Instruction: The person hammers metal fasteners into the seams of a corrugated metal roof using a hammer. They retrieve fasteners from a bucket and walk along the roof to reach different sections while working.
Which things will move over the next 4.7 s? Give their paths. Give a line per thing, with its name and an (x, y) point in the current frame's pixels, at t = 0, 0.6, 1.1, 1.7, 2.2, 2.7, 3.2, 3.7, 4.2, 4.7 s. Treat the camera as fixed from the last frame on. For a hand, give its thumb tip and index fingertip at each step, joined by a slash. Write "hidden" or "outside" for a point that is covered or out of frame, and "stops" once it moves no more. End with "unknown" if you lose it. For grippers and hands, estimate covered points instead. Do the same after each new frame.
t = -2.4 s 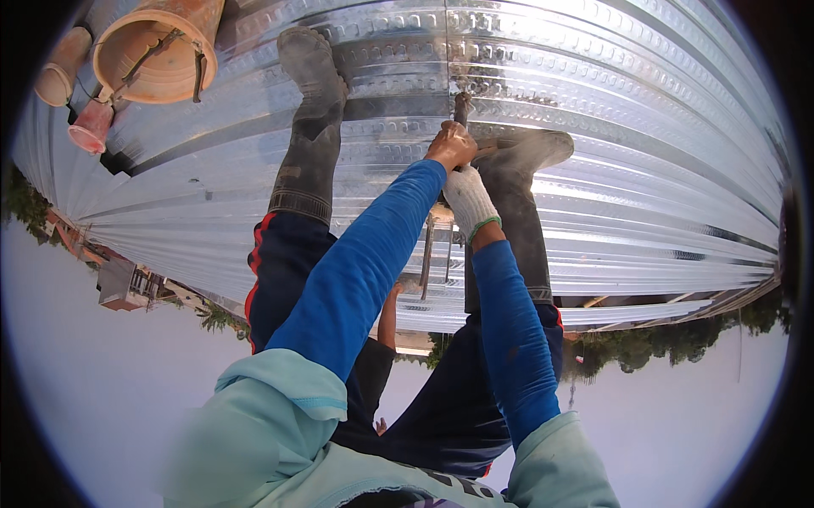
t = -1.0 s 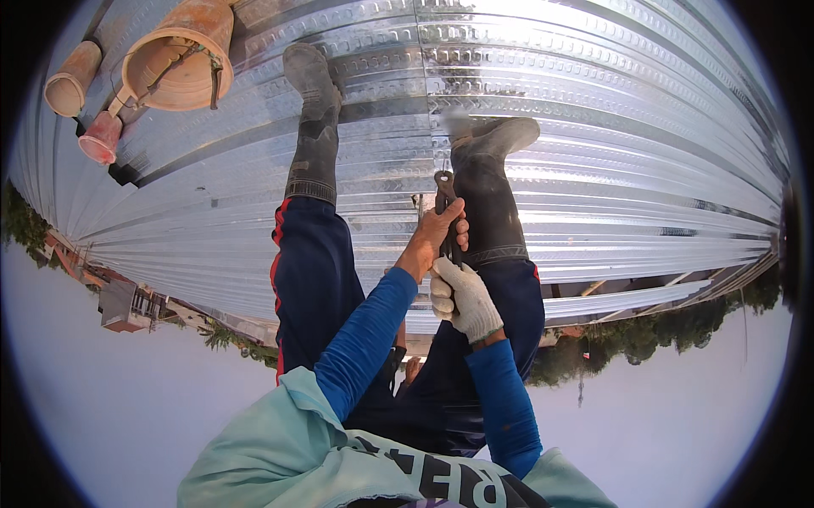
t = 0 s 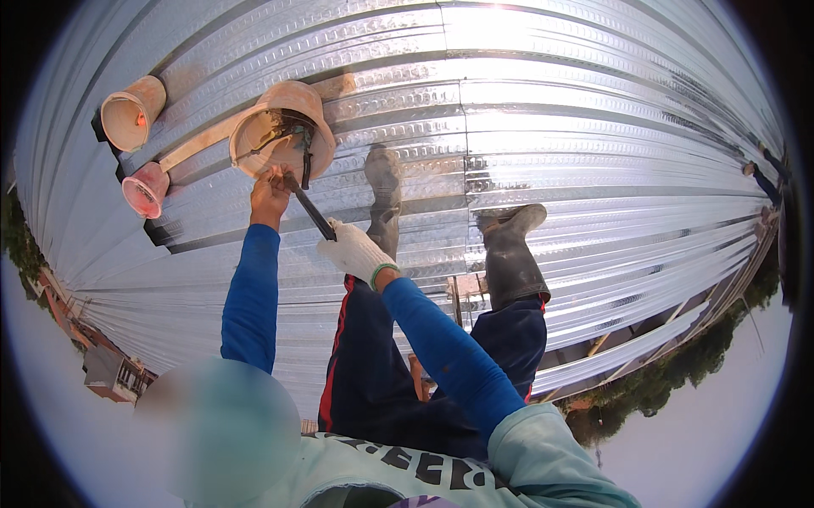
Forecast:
long-handled metal pincers: (312, 211) (294, 188) (389, 164) (482, 163) (481, 127) (471, 92) (469, 94) (491, 139) (559, 241) (505, 315)
left hand: (269, 167)/(275, 165) (256, 162)/(275, 167) (361, 171)/(365, 183) (468, 174)/(463, 182) (467, 134)/(461, 143) (459, 98)/(457, 107) (461, 100)/(463, 109) (468, 137)/(460, 142) (537, 269)/(533, 247) (503, 237)/(490, 222)
right hand: (325, 246)/(330, 236) (310, 227)/(309, 218) (409, 211)/(396, 210) (491, 195)/(482, 203) (495, 149)/(487, 154) (484, 108)/(478, 118) (474, 107)/(470, 114) (496, 147)/(485, 148) (562, 252)/(544, 237) (494, 317)/(491, 317)

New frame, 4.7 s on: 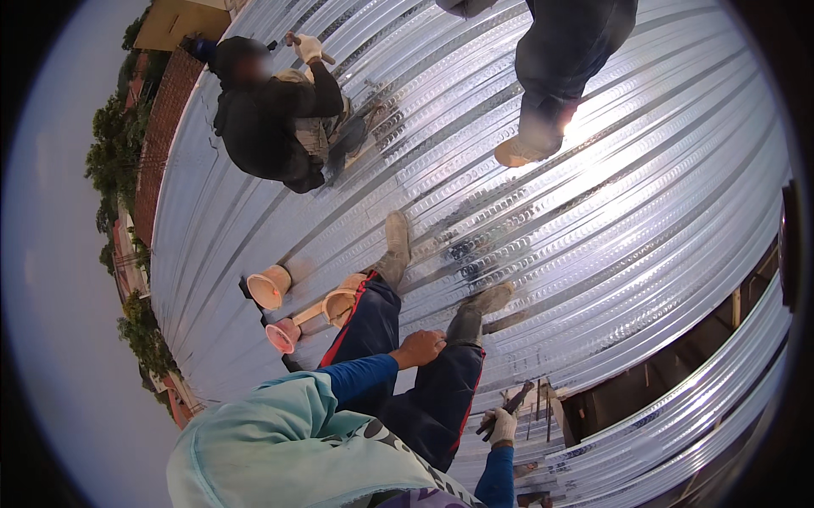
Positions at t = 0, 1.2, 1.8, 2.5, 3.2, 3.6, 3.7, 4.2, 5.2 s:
long-handled metal pincers: (509, 408) (523, 320) (490, 279) (394, 251) (276, 194) (218, 155) (219, 151) hidden hidden
left hand: (444, 344)/(443, 338) (372, 385)/(377, 389) (410, 390)/(415, 387) (253, 334)/(263, 334) (256, 324)/(262, 326) (214, 273)/(221, 275) (204, 260)/(210, 262) (169, 213)/(173, 215) (182, 72)/(186, 75)
right hand: (497, 409)/(497, 410) (516, 335)/(521, 341) (493, 305)/(503, 301) (395, 276)/(406, 277) (274, 209)/(282, 208) (216, 166)/(220, 164) (216, 163)/(221, 161) (219, 182)/(225, 183) (211, 91)/(212, 93)

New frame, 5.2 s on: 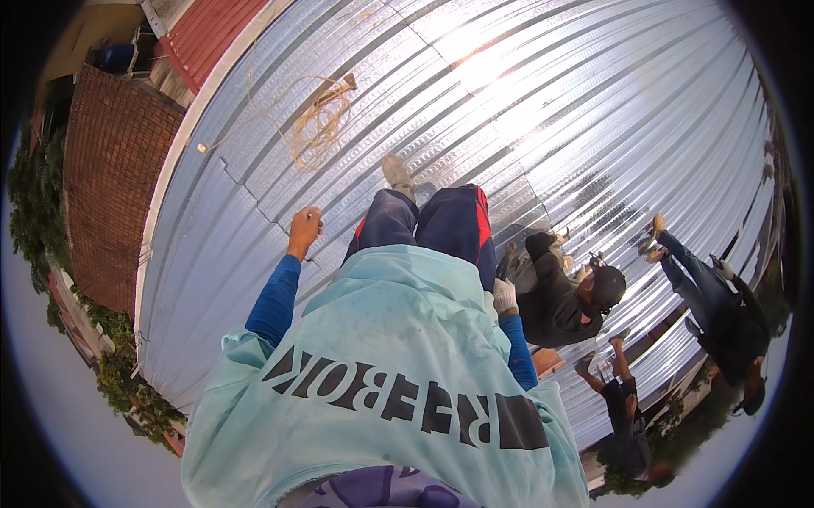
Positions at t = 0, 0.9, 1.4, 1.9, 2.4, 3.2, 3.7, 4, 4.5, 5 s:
long-handled metal pincers: hidden (516, 118) (457, 99) (458, 99) (437, 87) (444, 74) (435, 85) (428, 103) (451, 137) (456, 154)
left hand: (330, 210)/(334, 213) (450, 170)/(432, 165) (419, 125)/(399, 124) (372, 104)/(358, 108) (401, 117)/(374, 127) (426, 74)/(414, 81) (413, 50)/(415, 61) (411, 42)/(416, 53) (434, 108)/(427, 116) (451, 153)/(445, 161)
right hand: (496, 282)/(495, 283) (507, 122)/(506, 125) (454, 101)/(453, 105) (452, 100)/(450, 104) (434, 89)/(431, 93) (441, 76)/(438, 80) (429, 89)/(428, 93) (421, 105)/(419, 110) (445, 137)/(441, 139) (459, 156)/(451, 162)

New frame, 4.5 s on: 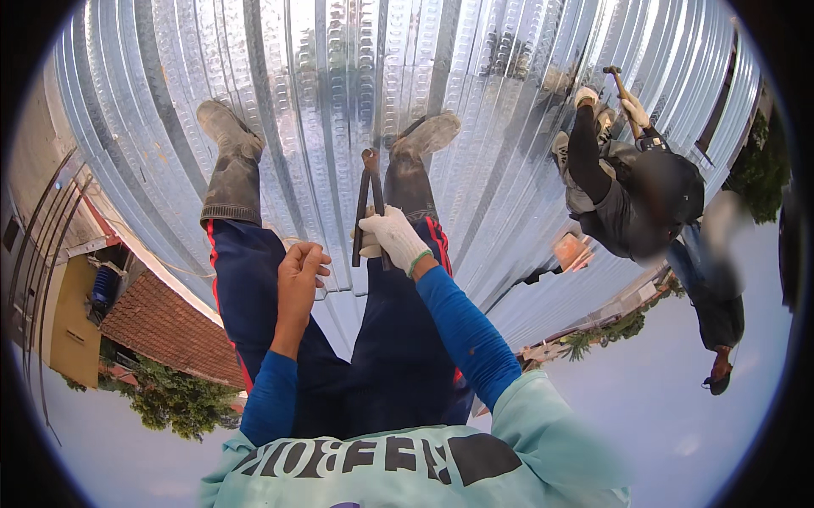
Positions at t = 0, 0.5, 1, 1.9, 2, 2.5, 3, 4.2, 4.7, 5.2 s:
long-handled metal pincers: (370, 203) (397, 203) (436, 133) (453, 71) (455, 69) (429, 99) (364, 132) (324, 164) (419, 221) (456, 231)
left hand: (314, 245)/(322, 249) (392, 209)/(395, 219) (424, 143)/(420, 150) (455, 82)/(464, 86) (458, 79)/(466, 82) (430, 109)/(434, 111) (367, 156)/(357, 148) (288, 276)/(290, 268) (250, 275)/(253, 270) (161, 248)/(171, 246)
right hand: (364, 223)/(364, 223) (404, 220)/(402, 229) (444, 143)/(443, 146) (464, 76)/(464, 75) (467, 72)/(469, 72) (437, 110)/(442, 118) (374, 148)/(366, 156) (323, 181)/(329, 186) (422, 234)/(422, 249) (431, 258)/(432, 254)

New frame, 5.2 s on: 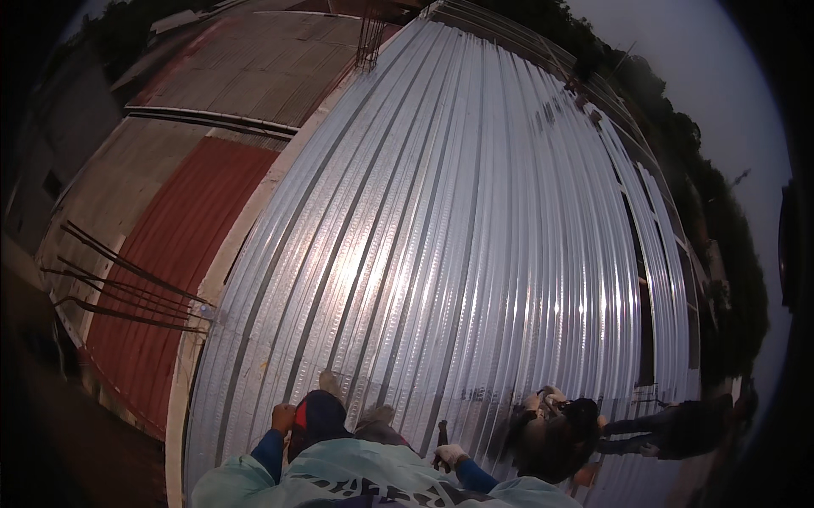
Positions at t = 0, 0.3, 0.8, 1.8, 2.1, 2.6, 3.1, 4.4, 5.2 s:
long-handled metal pincers: (441, 442) (428, 426) (431, 359) (433, 227) (444, 188) (458, 139) (467, 106) (466, 58) (441, 68)
left hand: (286, 405)/(287, 410) (266, 383)/(269, 385) (279, 389)/(277, 394) (279, 251)/(274, 258) (282, 168)/(280, 172) (348, 89)/(344, 95) (351, 104)/(348, 110) (392, 44)/(389, 49) (407, 45)/(401, 47)
right hand: (430, 455)/(430, 457) (419, 452)/(422, 451) (408, 425)/(410, 428) (427, 229)/(427, 237) (409, 228)/(411, 235) (426, 170)/(428, 176) (463, 107)/(463, 110) (464, 56)/(464, 58) (441, 63)/(440, 64)

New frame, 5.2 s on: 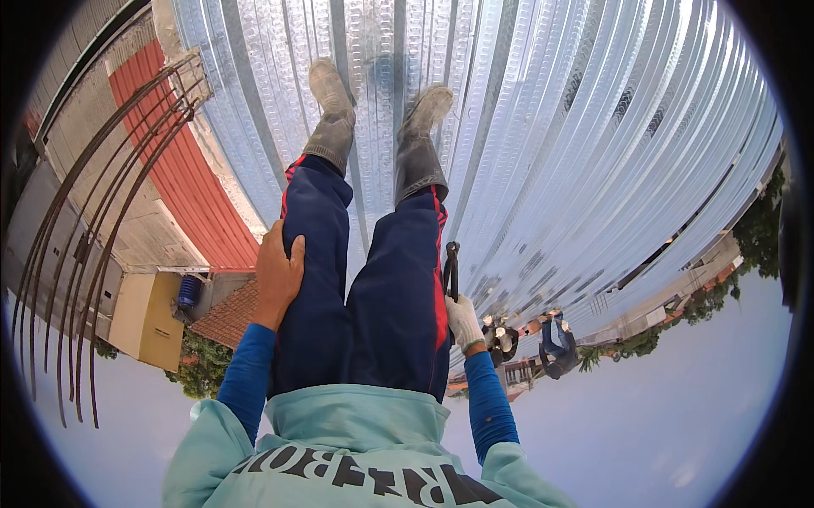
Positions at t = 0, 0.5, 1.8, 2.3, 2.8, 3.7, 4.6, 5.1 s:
long-handled metal pincers: (452, 279) (479, 190) (443, 213) (443, 195) (433, 186) (446, 192) (427, 182) (417, 178)
left hand: (300, 236)/(281, 218) (443, 221)/(419, 197) (447, 219)/(445, 218) (448, 204)/(446, 204) (441, 199)/(440, 198) (451, 201)/(450, 201) (437, 194)/(436, 193) (429, 190)/(427, 190)
right hand: (446, 297)/(442, 302) (469, 213)/(469, 219) (524, 172)/(524, 172) (522, 146)/(523, 146) (518, 118)/(518, 114) (519, 120)/(518, 124) (466, 117)/(470, 113) (464, 119)/(469, 120)

